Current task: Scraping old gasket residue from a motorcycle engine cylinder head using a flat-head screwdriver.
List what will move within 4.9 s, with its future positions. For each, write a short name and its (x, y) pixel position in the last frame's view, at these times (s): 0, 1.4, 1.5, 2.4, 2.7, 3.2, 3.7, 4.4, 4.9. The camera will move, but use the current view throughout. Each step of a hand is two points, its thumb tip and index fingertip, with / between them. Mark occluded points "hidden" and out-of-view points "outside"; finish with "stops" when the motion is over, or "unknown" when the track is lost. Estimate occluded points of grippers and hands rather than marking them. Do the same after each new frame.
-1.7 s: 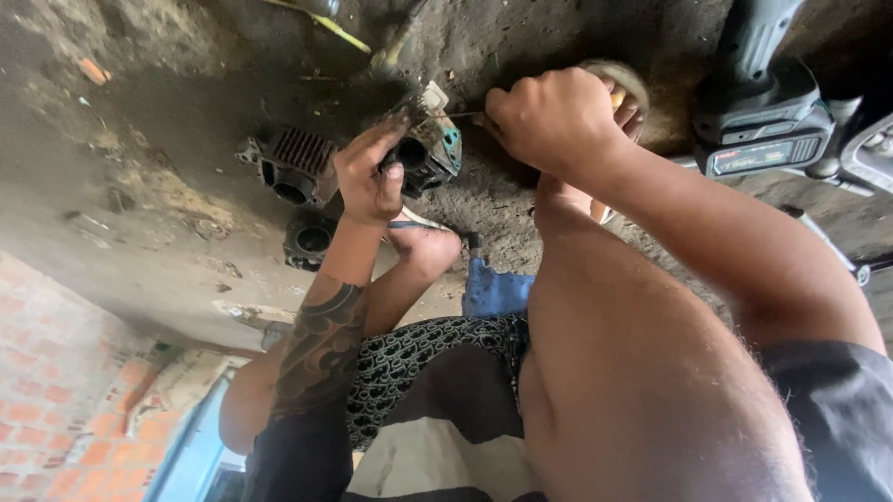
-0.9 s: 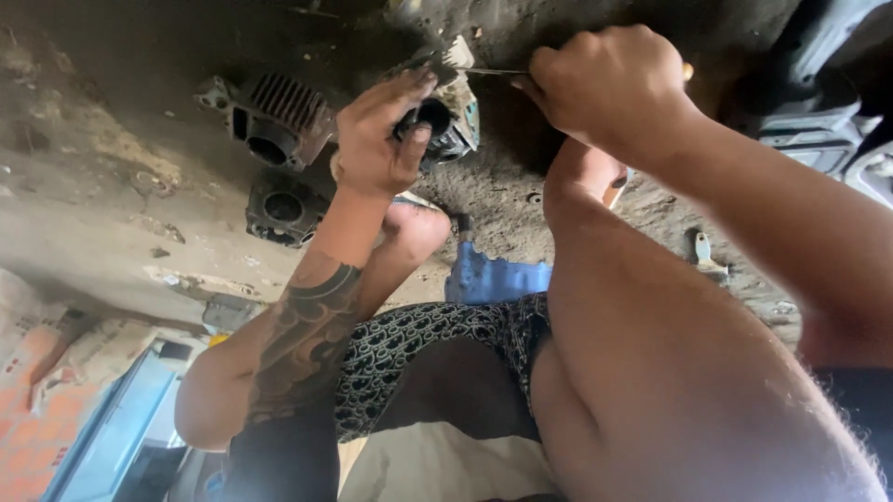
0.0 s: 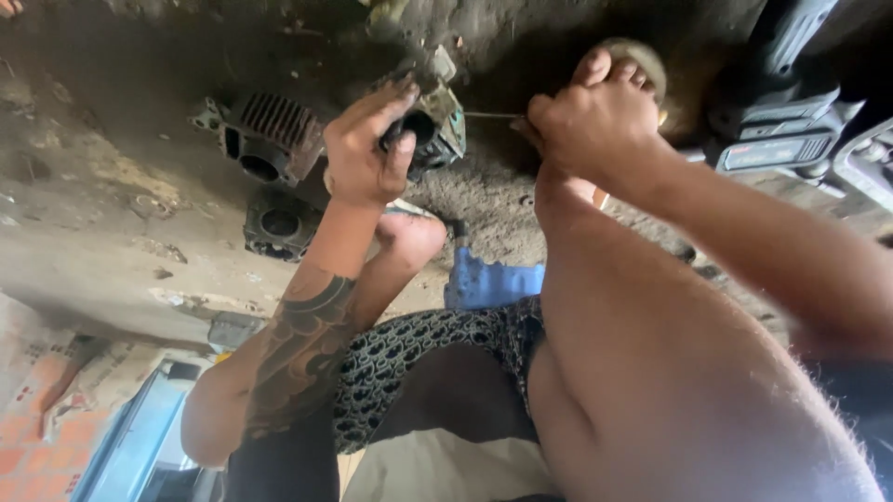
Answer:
motorcycle cylinder head: (427, 117) (447, 108) (448, 105) (440, 106) (442, 101) (443, 102) (444, 102) (449, 97) (441, 101)
yellow-handled scraper knife: (572, 119) (565, 147) (569, 147) (534, 125) (572, 113) (569, 139) (550, 149) (565, 119) (563, 129)
left hand: (414, 129)/(416, 94) (402, 124)/(402, 82) (404, 120)/(401, 83) (395, 120)/(402, 84) (398, 120)/(395, 78) (394, 117)/(396, 72) (400, 121)/(399, 77) (407, 117)/(407, 76) (399, 118)/(396, 80)
right hand: (535, 123)/(573, 116) (539, 155)/(562, 145) (542, 149)/(561, 140) (515, 129)/(524, 126) (578, 104)/(578, 101) (559, 149)/(570, 155) (536, 144)/(546, 165) (541, 141)/(562, 122) (544, 132)/(564, 131)

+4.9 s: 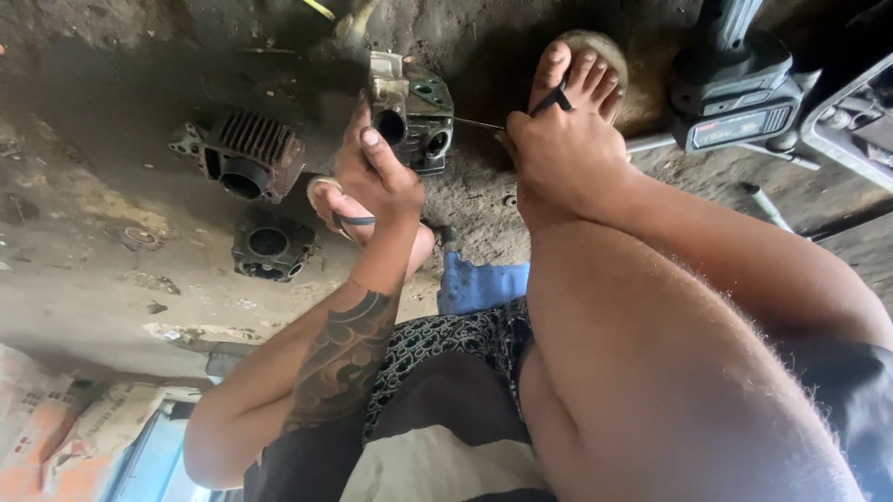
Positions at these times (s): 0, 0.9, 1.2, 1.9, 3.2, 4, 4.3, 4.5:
motorcycle cylinder head: (410, 116) (406, 114) (407, 114) (405, 112) (414, 110) (364, 165) (386, 137) (390, 132)
yellow-handled scraper knife: (530, 134) (504, 139) (523, 143) (508, 103) (527, 124) (418, 52) (467, 75) (467, 75)
flat-head screwdriver: (357, 21) (357, 21) (357, 21) (357, 21) (357, 21) (357, 21) (357, 21) (379, 44)
left hand: (370, 135)/(366, 100) (364, 130)/(360, 95) (369, 131)/(365, 96) (368, 124)/(366, 86) (373, 125)/(372, 92) (320, 176)/(331, 162) (353, 144)/(353, 121) (362, 140)/(359, 119)
right hand: (513, 138)/(532, 136) (533, 104)/(537, 110) (539, 144)/(554, 132) (503, 87)/(525, 96) (532, 125)/(542, 119) (421, 114)/(421, 88) (398, 39)/(382, 30) (432, 55)/(443, 46)

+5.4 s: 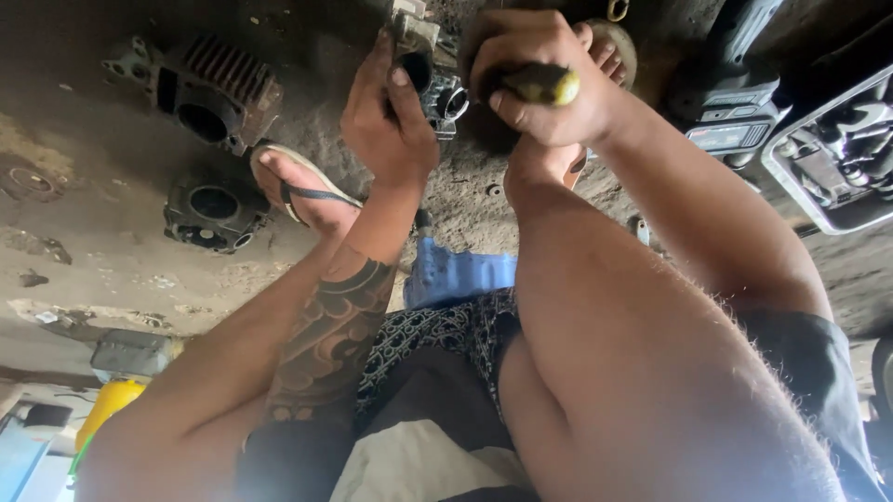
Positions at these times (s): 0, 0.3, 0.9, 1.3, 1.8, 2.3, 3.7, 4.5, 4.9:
motorcycle cylinder head: (428, 75) (433, 76) (422, 70) (423, 68) (430, 78) (433, 78) (435, 88) (443, 60) (445, 56)
flat-head screwdriver: (530, 84) (475, 38) hidden (454, 192) (540, 162) (495, 170) (524, 148) (596, 92) (590, 83)
left hand: (396, 75)/(389, 41) (399, 75)/(389, 39) (399, 73)/(392, 43) (402, 70)/(393, 42) (397, 73)/(394, 40) (401, 75)/(395, 42) (407, 74)/(399, 42) (399, 62)/(394, 28) (401, 67)/(395, 23)
right hand: (496, 109)/(479, 94) (457, 127)/(457, 43) (489, 61)/(469, 103) (447, 122)/(443, 135) (542, 62)/(500, 96) (506, 105)/(502, 133) (553, 86)/(606, 60) (558, 124)/(562, 93) (544, 128)/(533, 98)

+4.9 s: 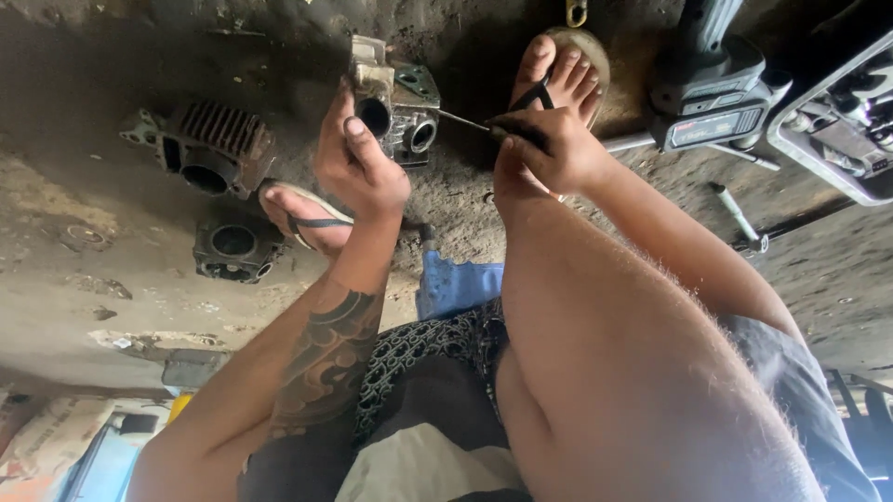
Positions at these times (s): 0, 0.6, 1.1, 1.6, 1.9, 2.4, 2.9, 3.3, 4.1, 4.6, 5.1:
flat-head screwdriver: (502, 131) (492, 126) (489, 116) (500, 133) (493, 132) (480, 115) (494, 128) (468, 108) (483, 113) (496, 114) (464, 93)
left hand: (351, 123)/(346, 80) (347, 120)/(338, 83) (341, 119)/(336, 75) (348, 120)/(349, 85) (349, 122)/(345, 83) (341, 122)/(344, 85) (348, 117)/(353, 84) (337, 104)/(346, 73) (343, 110)/(341, 75) (346, 105)/(352, 80) (325, 88)/(338, 62)
right hand: (516, 145)/(500, 119) (500, 136)/(489, 117) (487, 117)/(508, 114) (509, 145)/(521, 140) (488, 140)/(509, 131) (475, 122)/(500, 113) (482, 140)/(506, 137) (472, 121)/(507, 107) (487, 112)/(506, 84) (489, 125)/(520, 122) (487, 93)/(527, 75)

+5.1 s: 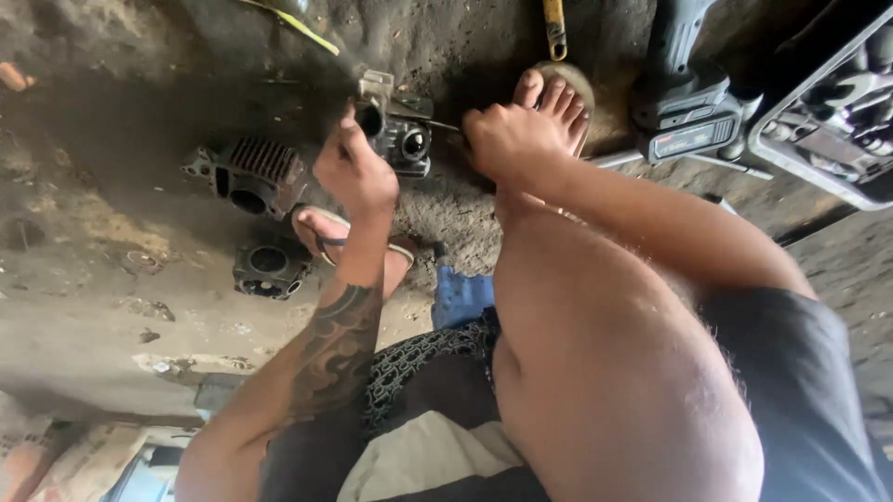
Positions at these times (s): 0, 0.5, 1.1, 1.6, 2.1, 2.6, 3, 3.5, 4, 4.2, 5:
motorcycle cylinder head: (395, 128) (407, 142) (404, 140) (405, 139) (400, 139) (406, 132) (399, 139) (397, 137) stops
flat-head screwdriver: (466, 131) (486, 156) (489, 151) (484, 161) (487, 148) (474, 137) (488, 139) (491, 153) (485, 142) (480, 140) (466, 135)
left hand: (346, 128)/(358, 110) (356, 124)/(374, 118) (359, 129)/(367, 119) (364, 141)/(379, 129) (352, 147)/(364, 130) (367, 142)/(372, 125) (358, 141)/(367, 122) stops
right hand: (485, 130)/(520, 113) (479, 162)/(510, 155) (472, 152)/(494, 134) (486, 159)/(543, 99) (475, 160)/(497, 145) (498, 126)/(514, 115) (508, 143)/(543, 103) (516, 181)/(529, 168) (489, 148)/(515, 143) (481, 152)/(499, 146) (470, 147)/(487, 136)

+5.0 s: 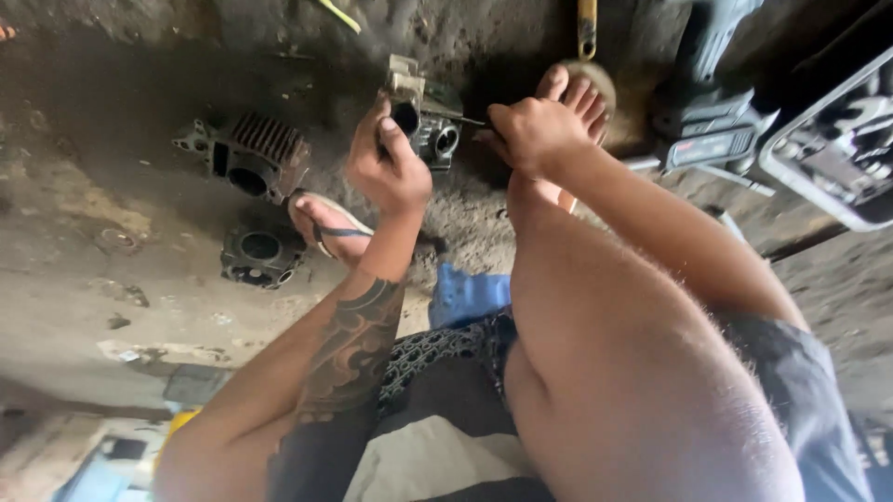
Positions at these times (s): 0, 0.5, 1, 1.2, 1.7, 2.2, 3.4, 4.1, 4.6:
flat-head screwdriver: (486, 125) (496, 135) (504, 143) (488, 129) (488, 142) (478, 123) (477, 127) (504, 130) (487, 125)
right hand: (490, 138)/(507, 127) (517, 132)/(523, 139) (499, 152)/(525, 123) (514, 122)/(531, 116) (509, 153)/(522, 161) (498, 132)/(513, 124) (492, 148)/(496, 137) (527, 135)/(503, 117) (523, 145)/(503, 111)

